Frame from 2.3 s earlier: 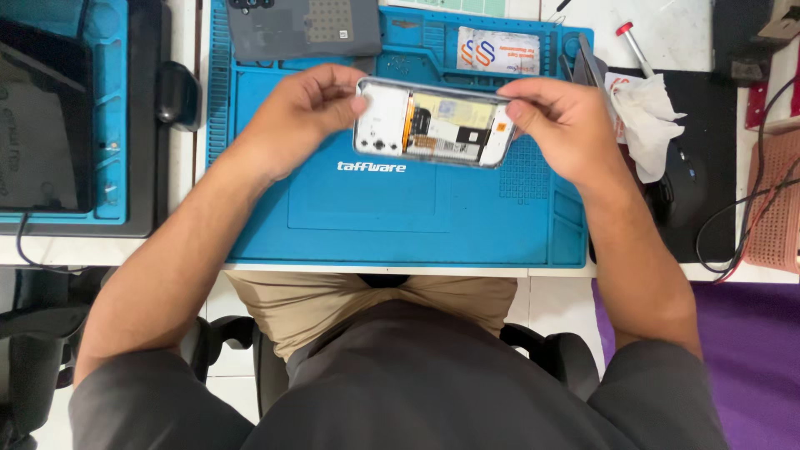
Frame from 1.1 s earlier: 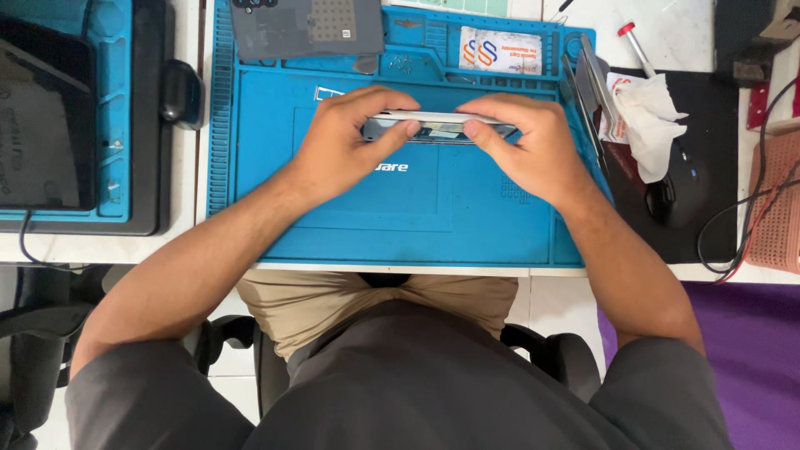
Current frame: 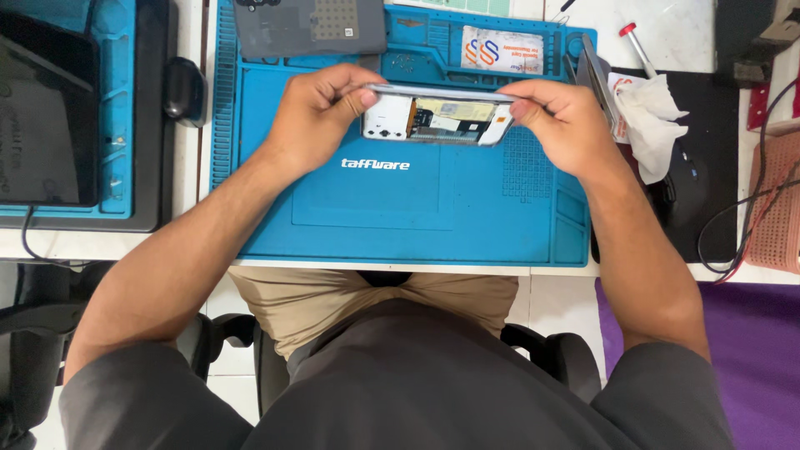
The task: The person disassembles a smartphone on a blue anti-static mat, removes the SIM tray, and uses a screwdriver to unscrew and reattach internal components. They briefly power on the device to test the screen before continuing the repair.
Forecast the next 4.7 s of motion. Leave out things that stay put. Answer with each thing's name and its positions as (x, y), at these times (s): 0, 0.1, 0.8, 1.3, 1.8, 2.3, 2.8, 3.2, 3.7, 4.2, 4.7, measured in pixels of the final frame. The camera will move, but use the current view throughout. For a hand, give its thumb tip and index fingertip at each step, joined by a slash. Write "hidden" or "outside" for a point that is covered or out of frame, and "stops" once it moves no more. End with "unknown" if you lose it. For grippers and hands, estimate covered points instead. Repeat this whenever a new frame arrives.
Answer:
smartphone with back cover removed: (438, 115) (433, 115) (435, 79) (442, 101) (442, 119) (440, 122) (431, 125) (437, 124) (434, 102) (427, 93) (424, 106)
left hand: (373, 94)/(383, 87) (370, 84)/(380, 79) (362, 89)/(372, 75) (354, 75)/(375, 67) (382, 116)/(389, 96) (386, 118)/(389, 103) (420, 134)/(425, 108) (410, 130)/(417, 110) (328, 46)/(336, 7) (351, 72)/(365, 50) (348, 68)/(372, 61)
right hand: (511, 103)/(501, 92) (511, 103)/(493, 91) (489, 138)/(540, 47) (504, 107)/(505, 91) (497, 120)/(500, 102) (482, 123)/(477, 103) (450, 137)/(449, 106) (461, 139)/(464, 102) (529, 103)/(523, 98) (501, 103)/(487, 79) (514, 102)/(494, 83)

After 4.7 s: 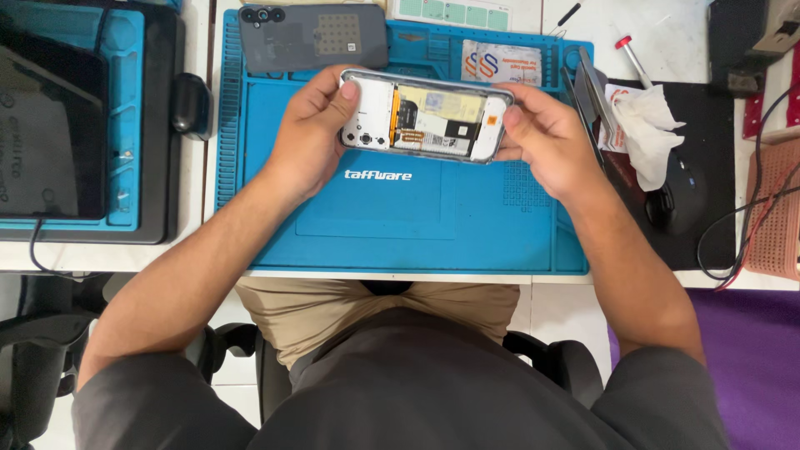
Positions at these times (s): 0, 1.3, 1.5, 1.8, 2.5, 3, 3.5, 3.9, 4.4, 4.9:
smartphone with back cover removed: (425, 117) (430, 185) (430, 187) (431, 183) (435, 115) (430, 110) (458, 130) (453, 146) (451, 137) (407, 106)
left hand: (351, 81)/(374, 74) (426, 166)/(424, 156) (425, 164)/(425, 158) (390, 149)/(403, 143) (365, 109)/(373, 89) (359, 105)/(365, 76) (390, 151)/(392, 98) (392, 141)/(404, 112) (404, 156)/(424, 136) (403, 148)/(405, 94)
right hand: (513, 113)/(493, 94) (452, 162)/(443, 156) (447, 165)/(440, 158) (489, 160)/(474, 155) (506, 121)/(479, 116) (497, 141)/(532, 56) (493, 144)/(495, 125) (479, 157)/(483, 129) (477, 141)/(479, 131) (492, 125)/(497, 123)

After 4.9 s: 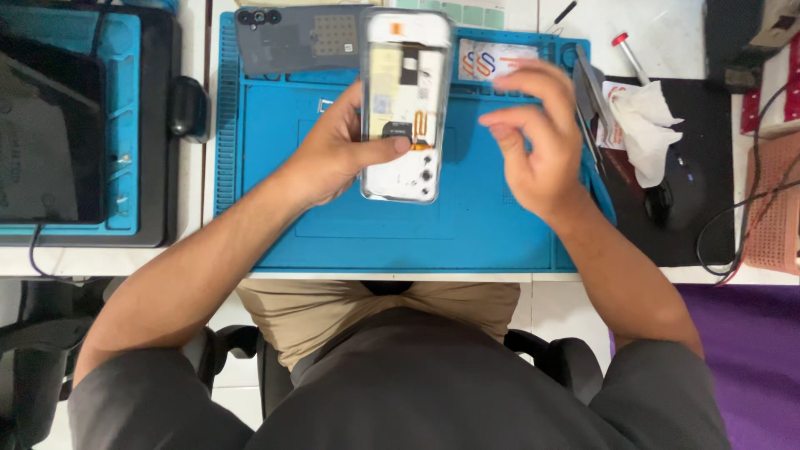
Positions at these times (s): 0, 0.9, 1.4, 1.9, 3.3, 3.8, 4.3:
smartphone with back cover removed: (405, 106) (404, 120) (401, 119) (396, 110) (427, 147) (425, 143) (423, 141)
left hand: (402, 148)/(402, 94) (413, 157)/(406, 103) (413, 156)/(407, 102) (415, 151)/(401, 95) (412, 153)/(434, 125) stops
right hand: (490, 123)/(495, 122) (443, 169)/(440, 117) (445, 157)/(439, 116) (451, 142)/(456, 140) (443, 195)/(430, 174) (447, 179)/(430, 165) (453, 173)/(439, 140)

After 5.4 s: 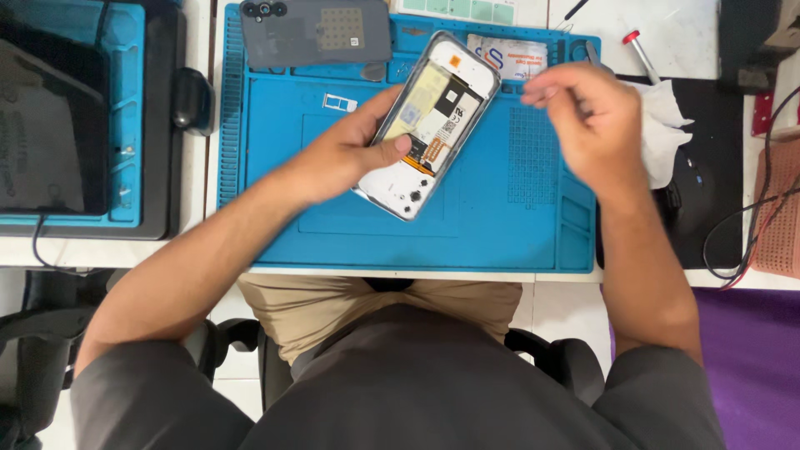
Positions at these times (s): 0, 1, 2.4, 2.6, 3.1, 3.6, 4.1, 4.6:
smartphone with back cover removed: (428, 126) (440, 172) stops
left hand: (416, 141)/(429, 83) (468, 167)/(475, 138) (221, 166)/(223, 150) (203, 135)/(203, 118) (207, 111)/(203, 95) (274, 173)/(273, 156) (353, 192)/(366, 177) (350, 103)/(351, 92)
right hand: (552, 86)/(537, 84) (472, 145)/(469, 110) (603, 43)/(601, 39) (585, 84)/(587, 80) (641, 78)/(641, 64) (631, 50)/(645, 41) (634, 43)/(643, 32) (496, 138)/(500, 94)

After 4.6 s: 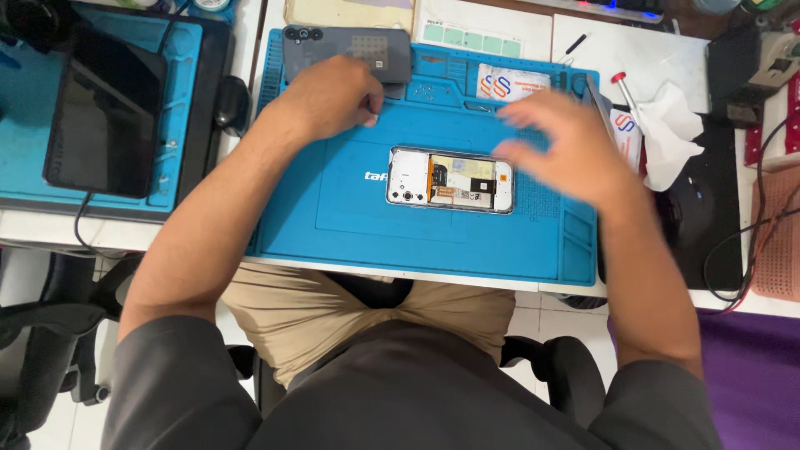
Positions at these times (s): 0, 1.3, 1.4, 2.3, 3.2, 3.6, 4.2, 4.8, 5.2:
smartphone with back cover removed: (450, 180) (538, 132) (527, 141) (490, 142) (497, 147) (489, 161) (496, 150) stops
white SIM tray: (371, 119) (460, 78) (460, 84) hidden (442, 98) hidden hidden hidden hidden
left hand: (368, 123)/(369, 112) (455, 84)/(454, 77) (456, 92)/(457, 83) (442, 96)/(437, 95) (434, 102)/(447, 82) (442, 116)/(454, 87) (444, 107)/(465, 65) (444, 113)/(462, 72) (442, 111)/(461, 73)
right hand: (502, 157)/(507, 118) (593, 109)/(506, 105) (581, 110)/(500, 111) (539, 123)/(464, 122) (552, 115)/(469, 119) (542, 126)/(457, 133) (562, 113)/(462, 114) (559, 116)/(459, 121) (557, 113)/(458, 120)

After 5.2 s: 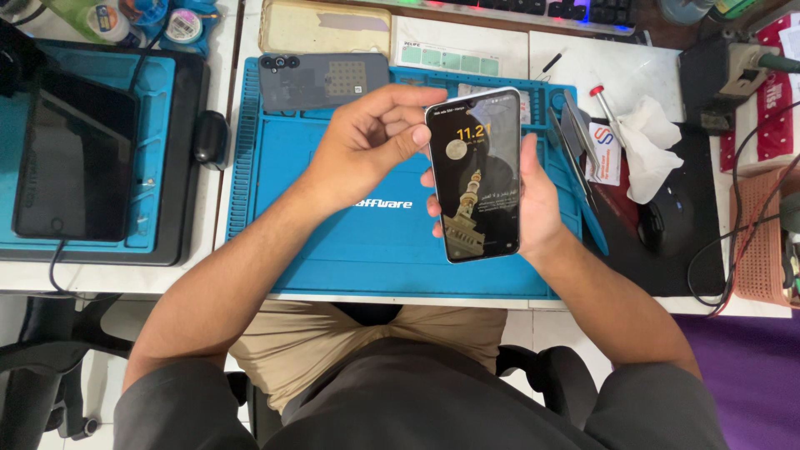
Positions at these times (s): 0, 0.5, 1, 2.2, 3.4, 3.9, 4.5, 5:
smartphone with back cover removed: (475, 175) (482, 158) (444, 160) (448, 189) stops
silver screwdriver with red cap: (606, 111) (606, 111) hidden (571, 95) (512, 73) (521, 103) (506, 109) (505, 111)
left hand: (424, 136)/(441, 98) (412, 107)/(438, 101) (395, 133)/(399, 122) (405, 119)/(411, 116) (429, 120)/(423, 104) (427, 144)/(428, 122) (426, 158)/(430, 131) (425, 153)/(431, 131)
right hand: (538, 133)/(441, 141) (466, 181)/(455, 138) (562, 114)/(569, 89) (553, 105)/(583, 76) (484, 95)/(557, 29) (482, 124)/(590, 69) (467, 133)/(568, 62) (463, 134)/(561, 71)

